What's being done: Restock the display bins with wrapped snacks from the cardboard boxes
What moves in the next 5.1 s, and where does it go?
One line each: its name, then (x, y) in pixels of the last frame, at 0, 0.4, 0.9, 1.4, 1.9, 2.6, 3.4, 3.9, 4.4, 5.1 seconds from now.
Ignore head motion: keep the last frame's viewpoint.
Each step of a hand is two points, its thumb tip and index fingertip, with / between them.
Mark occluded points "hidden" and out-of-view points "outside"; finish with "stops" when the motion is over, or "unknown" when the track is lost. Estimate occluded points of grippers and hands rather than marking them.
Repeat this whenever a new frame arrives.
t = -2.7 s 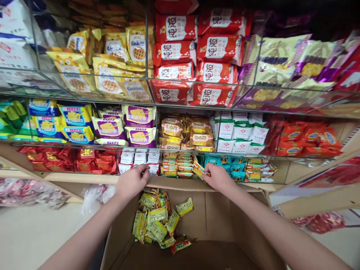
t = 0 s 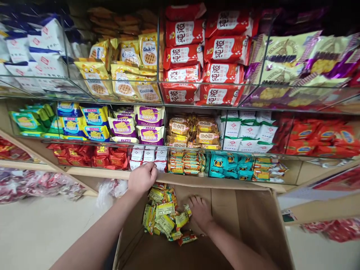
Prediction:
open cardboard box: (202, 229) (207, 237) (207, 237) (207, 237) (207, 237) (202, 240) (182, 204) (167, 200) (187, 211) (216, 248)
yellow-green snack packets: (184, 215) (213, 228) (239, 269) (235, 264) (230, 248) (227, 183) hidden hidden hidden hidden
left hand: (155, 167)/(154, 170) (182, 196)/(183, 185) (197, 210)/(194, 228) (192, 202)/(197, 193) (204, 219)/(206, 207) (159, 170)/(159, 167) (149, 171)/(150, 175) (149, 171)/(150, 176) (150, 169)/(149, 174) (156, 208)/(165, 197)
right hand: (195, 206)/(188, 201) (202, 229)/(203, 212) (223, 218)/(218, 229) (211, 248)/(209, 231) (214, 233)/(212, 230) (225, 183)/(224, 173) (194, 156)/(195, 158) unknown

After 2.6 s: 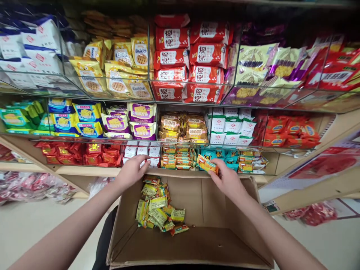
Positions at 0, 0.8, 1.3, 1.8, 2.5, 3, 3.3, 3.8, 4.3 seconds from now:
open cardboard box: (190, 221) (172, 191) (158, 188) (176, 195) (197, 219) stops
yellow-green snack packets: (178, 215) (178, 215) (178, 215) (178, 215) (173, 213) (187, 207) (191, 202) (195, 201) (185, 205)
left hand: (151, 163)/(151, 161) (142, 165)/(143, 169) (141, 165)/(142, 170) (143, 163)/(142, 168) (149, 197)/(157, 187) (186, 201)/(186, 207) (186, 196)/(188, 187) (194, 212)/(195, 186) (183, 191)/(183, 191)
right hand: (211, 172)/(210, 163) (185, 152)/(186, 154) unknown

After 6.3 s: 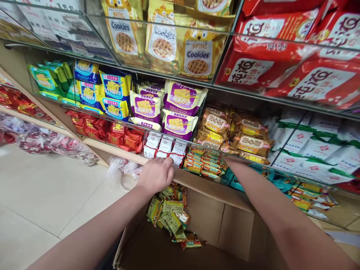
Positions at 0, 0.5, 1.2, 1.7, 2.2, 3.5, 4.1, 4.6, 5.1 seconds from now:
open cardboard box: (211, 232) (214, 232) (224, 256) (226, 268) (226, 268) (209, 239) (210, 226) (213, 223) (224, 237)
yellow-green snack packets: hidden hidden (182, 226) (226, 260) (228, 267) hidden hidden hidden hidden
left hand: (171, 166)/(169, 168) (171, 165)/(169, 168) (170, 165)/(166, 166) (230, 261)/(219, 235) outside/(224, 250) (170, 164)/(167, 168) stops

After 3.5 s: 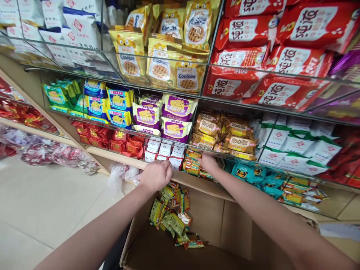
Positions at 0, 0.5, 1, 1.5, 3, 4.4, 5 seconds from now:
open cardboard box: (208, 232) (208, 221) (211, 217) (222, 230) (204, 223) (208, 230) (215, 217)
yellow-green snack packets: hidden hidden hidden (178, 222) (212, 246) (226, 177) hidden
left hand: (169, 166)/(167, 170) (168, 166)/(167, 170) (167, 165)/(166, 170) (169, 165)/(167, 169) (212, 241)/(205, 224) (173, 159)/(170, 158) (170, 161)/(166, 166)
right hand: (196, 158)/(198, 157) (194, 158)/(192, 155) (195, 162)/(196, 155) (176, 238)/(176, 215) unknown

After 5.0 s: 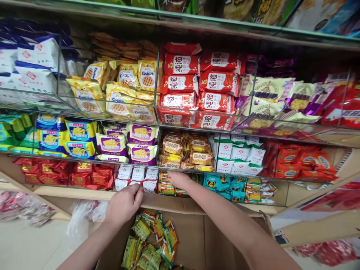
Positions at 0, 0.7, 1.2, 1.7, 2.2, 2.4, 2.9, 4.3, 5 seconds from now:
open cardboard box: (188, 241) (179, 248) (188, 253) outside outside outside outside (189, 269) (186, 247)
yellow-green snack packets: (170, 236) (170, 236) (174, 237) (184, 239) (197, 243) (205, 255) outside (193, 186) hidden
left hand: (141, 189)/(139, 195) (142, 188)/(139, 191) (144, 190)/(141, 189) (144, 192)/(141, 193) (177, 260)/(174, 233) (197, 268)/(195, 255) outside/(198, 257) (144, 192)/(143, 195) (141, 193)/(139, 200)

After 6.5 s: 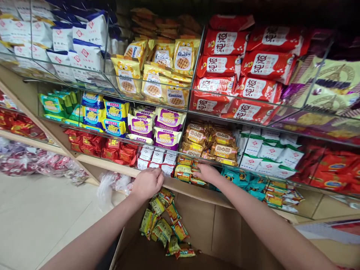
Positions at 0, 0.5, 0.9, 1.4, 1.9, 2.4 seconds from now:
open cardboard box: (205, 232) (205, 232) (203, 232) (206, 237) (211, 255) (215, 266)
yellow-green snack packets: (173, 213) (173, 213) (173, 213) (173, 213) (182, 211) (208, 241)
left hand: (161, 173)/(160, 178) (161, 173)/(159, 178) (161, 173)/(160, 178) (162, 173)/(160, 178) (163, 175)/(164, 174) (199, 220)/(197, 236)
right hand: (194, 174)/(197, 170) (188, 164)/(189, 164) (188, 165)/(188, 164) (177, 229)/(176, 217) (183, 220)/(186, 219) (227, 247)/(219, 250)

